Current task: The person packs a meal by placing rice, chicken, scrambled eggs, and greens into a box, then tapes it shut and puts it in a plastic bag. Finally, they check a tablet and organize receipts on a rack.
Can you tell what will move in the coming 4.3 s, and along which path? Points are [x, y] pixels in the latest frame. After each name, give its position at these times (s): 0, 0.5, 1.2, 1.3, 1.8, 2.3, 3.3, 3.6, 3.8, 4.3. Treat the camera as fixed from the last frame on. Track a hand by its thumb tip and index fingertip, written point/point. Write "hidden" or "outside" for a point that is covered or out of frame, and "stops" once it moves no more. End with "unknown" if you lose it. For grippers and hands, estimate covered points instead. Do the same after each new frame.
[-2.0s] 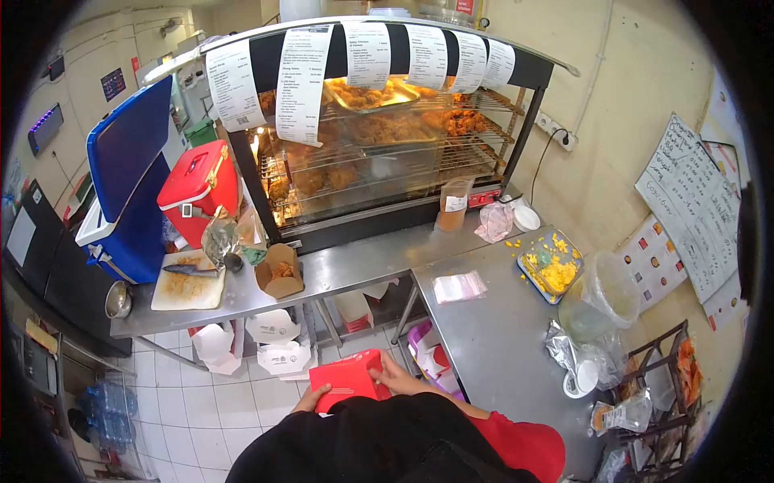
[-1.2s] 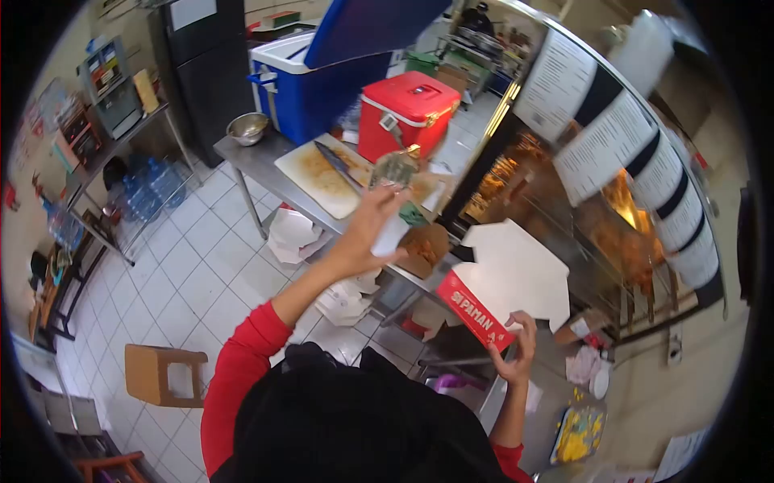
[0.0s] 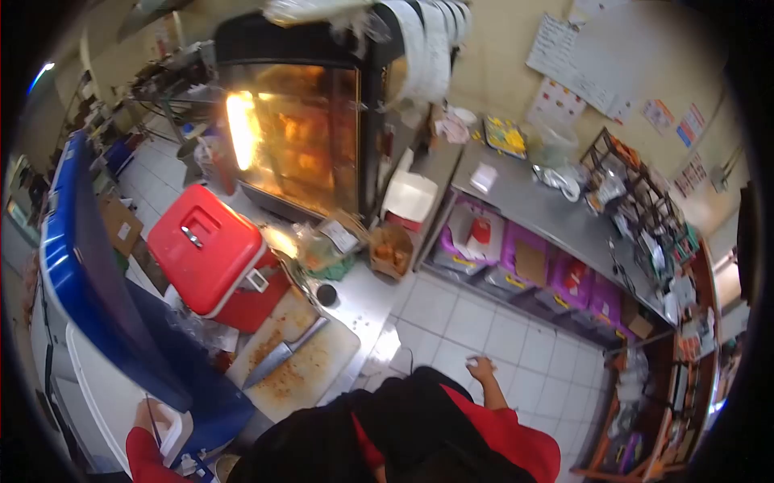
clear plastic glove: hidden hidden hidden hidden hidden hidden hidden hidden [625, 197] [619, 216]
left hand: [128, 383]/[115, 377] [309, 337]/[293, 332] [417, 286]/[411, 284] [384, 316]/[377, 315] [315, 297]/[310, 300] [317, 301]/[310, 302] [499, 237]/[499, 237] [502, 228]/[503, 229] [503, 225]/[504, 228] [481, 227]/[480, 231]
right hand: [463, 366]/[467, 359] [429, 269]/[422, 263] [403, 210]/[394, 191] [400, 220]/[389, 203] [412, 218]/[402, 209] [417, 224]/[410, 206] [567, 192]/[570, 184] [569, 174]/[579, 171] [576, 166]/[577, 166] [617, 224]/[619, 226]

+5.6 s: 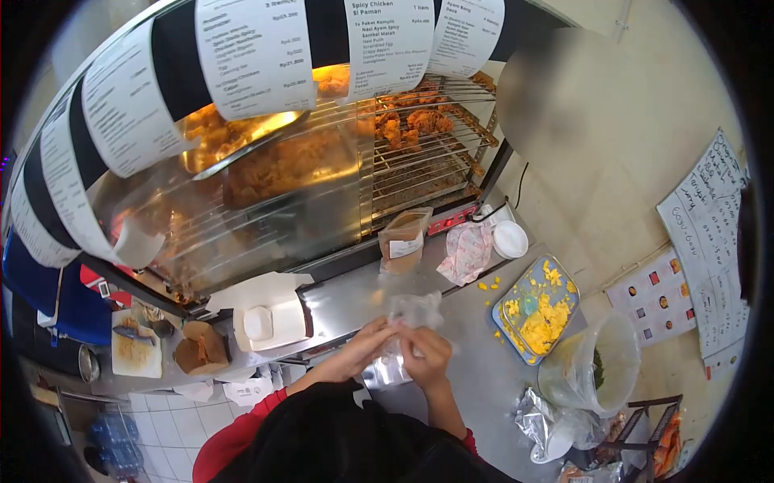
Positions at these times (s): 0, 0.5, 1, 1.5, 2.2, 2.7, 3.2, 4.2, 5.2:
red and white takeout box: [271, 319] [271, 319] [271, 319] [277, 315] [287, 320] [284, 364] [369, 379] [478, 439] [478, 439]
clear plastic glove: [414, 316] [410, 259] [439, 126] [415, 256] [446, 302] [452, 300] stops
fried chicken piece: hidden hidden hidden [425, 242] [490, 451] stops
printed order receipt: [466, 36] [466, 36] [466, 36] [466, 36] [466, 36] [470, 15] [528, 343] [446, 477] [446, 477]
small teal scoop: [528, 304] [528, 304] [528, 304] [528, 304] [528, 304] hidden hidden [530, 305] [514, 318]
left hand: [399, 328]/[396, 314] [413, 289]/[410, 281] [310, 315]/[301, 299] [258, 339]/[239, 333] [247, 330]/[253, 331] [237, 371]/[250, 371] [311, 357]/[323, 360] [505, 308]/[504, 305] [509, 295]/[501, 296]
right hand: [405, 333]/[400, 325] [412, 291]/[414, 276] [427, 132]/[419, 108] [442, 240]/[424, 223] [432, 325]/[439, 298] [441, 29]/[447, 37] [536, 380]/[532, 383] [528, 316]/[538, 315] [518, 326]/[516, 327]

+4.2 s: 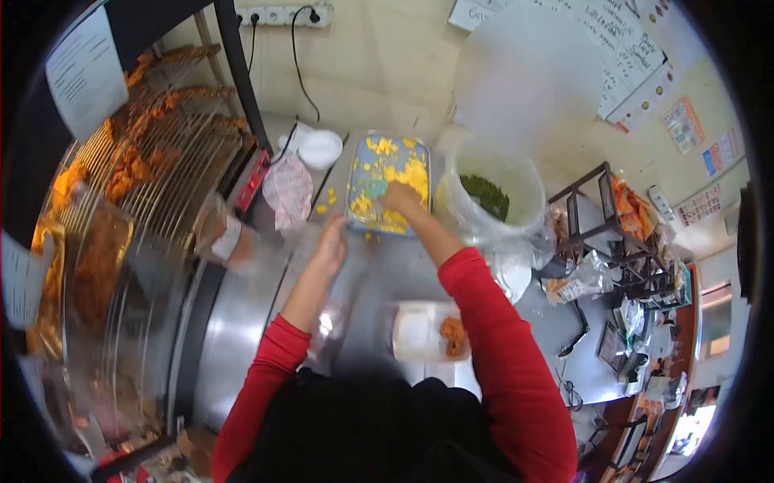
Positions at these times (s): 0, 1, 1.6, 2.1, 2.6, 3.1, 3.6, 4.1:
small teal scoop: [377, 190] [373, 212] [369, 201] [395, 192] [463, 340] [431, 344] [353, 184] [395, 174]
portion of scrambled eggs: hidden hidden hidden [393, 187] [459, 337] [438, 342] stops
left hand: [343, 216]/[345, 213] [340, 202]/[340, 205] [340, 207]/[343, 202] [342, 217]/[340, 203] [361, 407]/[367, 414] [365, 409]/[371, 413] [355, 371]/[359, 372] [439, 191]/[430, 174]
right hand: [377, 202]/[388, 193] [378, 217]/[377, 218] [370, 216]/[370, 214] [409, 200]/[404, 206] [466, 365]/[469, 357] [410, 379]/[433, 362] [367, 224]/[368, 205] [488, 195]/[473, 187]

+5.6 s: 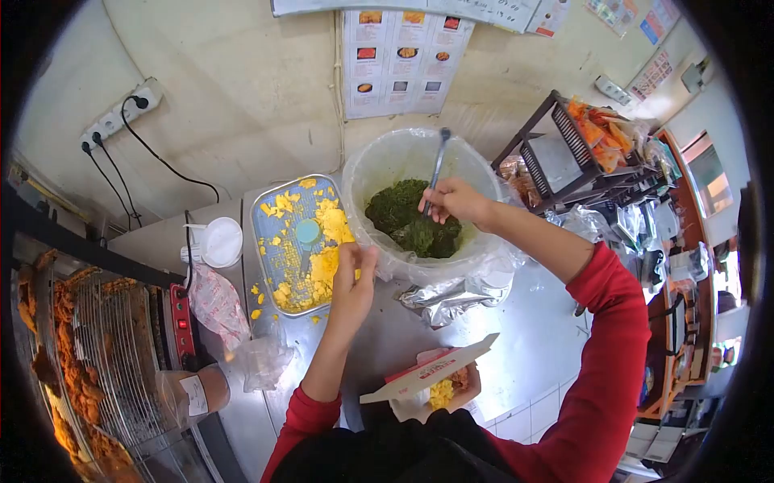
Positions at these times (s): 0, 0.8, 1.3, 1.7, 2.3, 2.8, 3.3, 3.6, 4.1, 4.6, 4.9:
red and white takeout box: [433, 383] [433, 383] [433, 383] [433, 383] [433, 383] [433, 383] [433, 383] [433, 383] [424, 379] [437, 386] [452, 382]
black long-handled spoon: [429, 199] [484, 357] [429, 404] [533, 259] hidden hidden hidden hidden hidden [412, 232] [412, 232]
portion of chopped greens: hidden [462, 373] [407, 410] [416, 407] stops
left hand: [372, 249]/[368, 245] [479, 470]/[489, 458] [483, 471]/[490, 462] [439, 462]/[441, 458] [444, 444]/[459, 430] [460, 440]/[467, 427] [453, 434]/[460, 423] [437, 436]/[440, 429] [387, 387]/[373, 363] [382, 390]/[383, 377] [440, 406]/[409, 409]
right hand: [423, 190]/[422, 208] [508, 370]/[494, 376] [450, 429]/[441, 429] [569, 324]/[555, 299] [487, 409]/[486, 406] [470, 413]/[468, 408] [456, 412]/[451, 410] [507, 372]/[508, 366] [466, 350]/[464, 328] [468, 365]/[463, 358] [641, 285]/[629, 285]

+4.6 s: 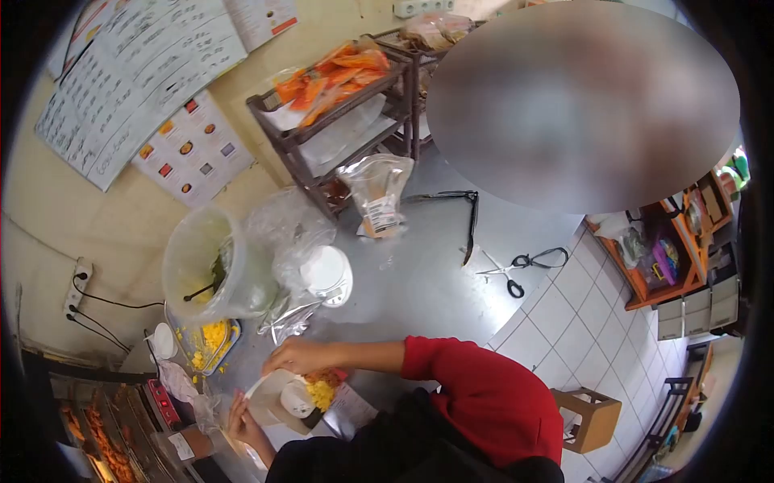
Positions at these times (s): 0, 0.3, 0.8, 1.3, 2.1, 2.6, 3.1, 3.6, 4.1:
red and white takeout box: [296, 396] [298, 390] [297, 394] [304, 393] [299, 394] [303, 387] [313, 383] [332, 371] [332, 371]
black tape dispenser: hidden hidden hidden hidden hidden hidden [590, 161] [584, 141] [593, 158]
left hand: [243, 406]/[236, 396] [258, 411]/[235, 414] [314, 428]/[305, 429] [285, 425]/[273, 444] [285, 419]/[268, 399] [308, 411]/[286, 390] [324, 415]/[293, 388] [450, 283]/[446, 267] [537, 243]/[533, 225]
right hand: [281, 373]/[261, 370] [470, 196]/[447, 208] [414, 124]/[417, 123] [368, 351]/[344, 328] [322, 390]/[296, 367] [326, 395]/[299, 397] [372, 387]/[360, 379] [583, 145]/[593, 148] [602, 169]/[601, 161]

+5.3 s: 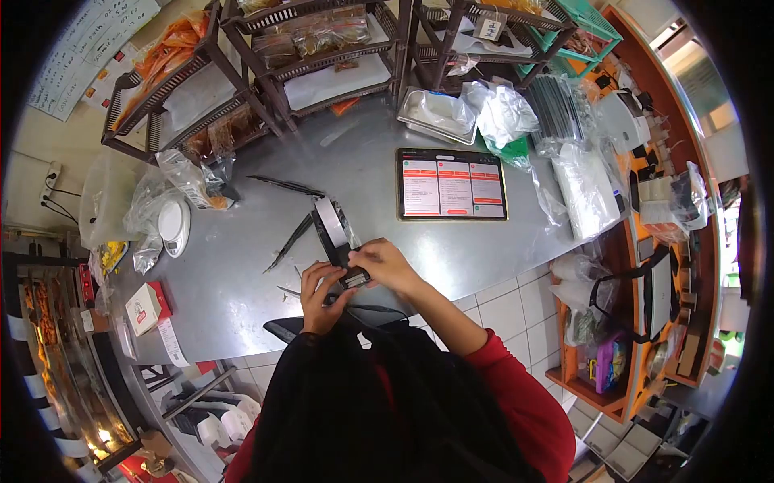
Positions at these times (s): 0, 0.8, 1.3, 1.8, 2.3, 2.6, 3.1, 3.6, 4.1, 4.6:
red and white takeout box: [148, 308] [148, 308] [148, 307] [153, 304] [163, 301] [209, 306] [214, 300] stops
printed order receipt: [172, 343] [172, 343] [172, 343] [172, 343] [154, 323] [144, 322] [146, 355] [181, 315] [198, 303] [198, 303]
strip of clear tape: [353, 243] [372, 305] [152, 339] [149, 317] hidden hidden hidden hidden hidden hidden
left hand: [352, 289]/[344, 272] [324, 310]/[313, 280] [148, 333]/[123, 305] [149, 330]/[125, 309] [166, 333]/[146, 323] [160, 325]/[138, 304] [149, 329]/[152, 324] [192, 310]/[197, 290] [189, 299]/[184, 282] [355, 286]/[345, 267]
right hand: [349, 260]/[352, 267] [373, 298]/[373, 298] [151, 341]/[153, 339] [160, 325]/[138, 318] [152, 333]/[122, 309] [186, 337]/[159, 305] [168, 345]/[170, 323] [486, 233]/[494, 221] [468, 223]/[477, 210] [344, 263]/[350, 268]

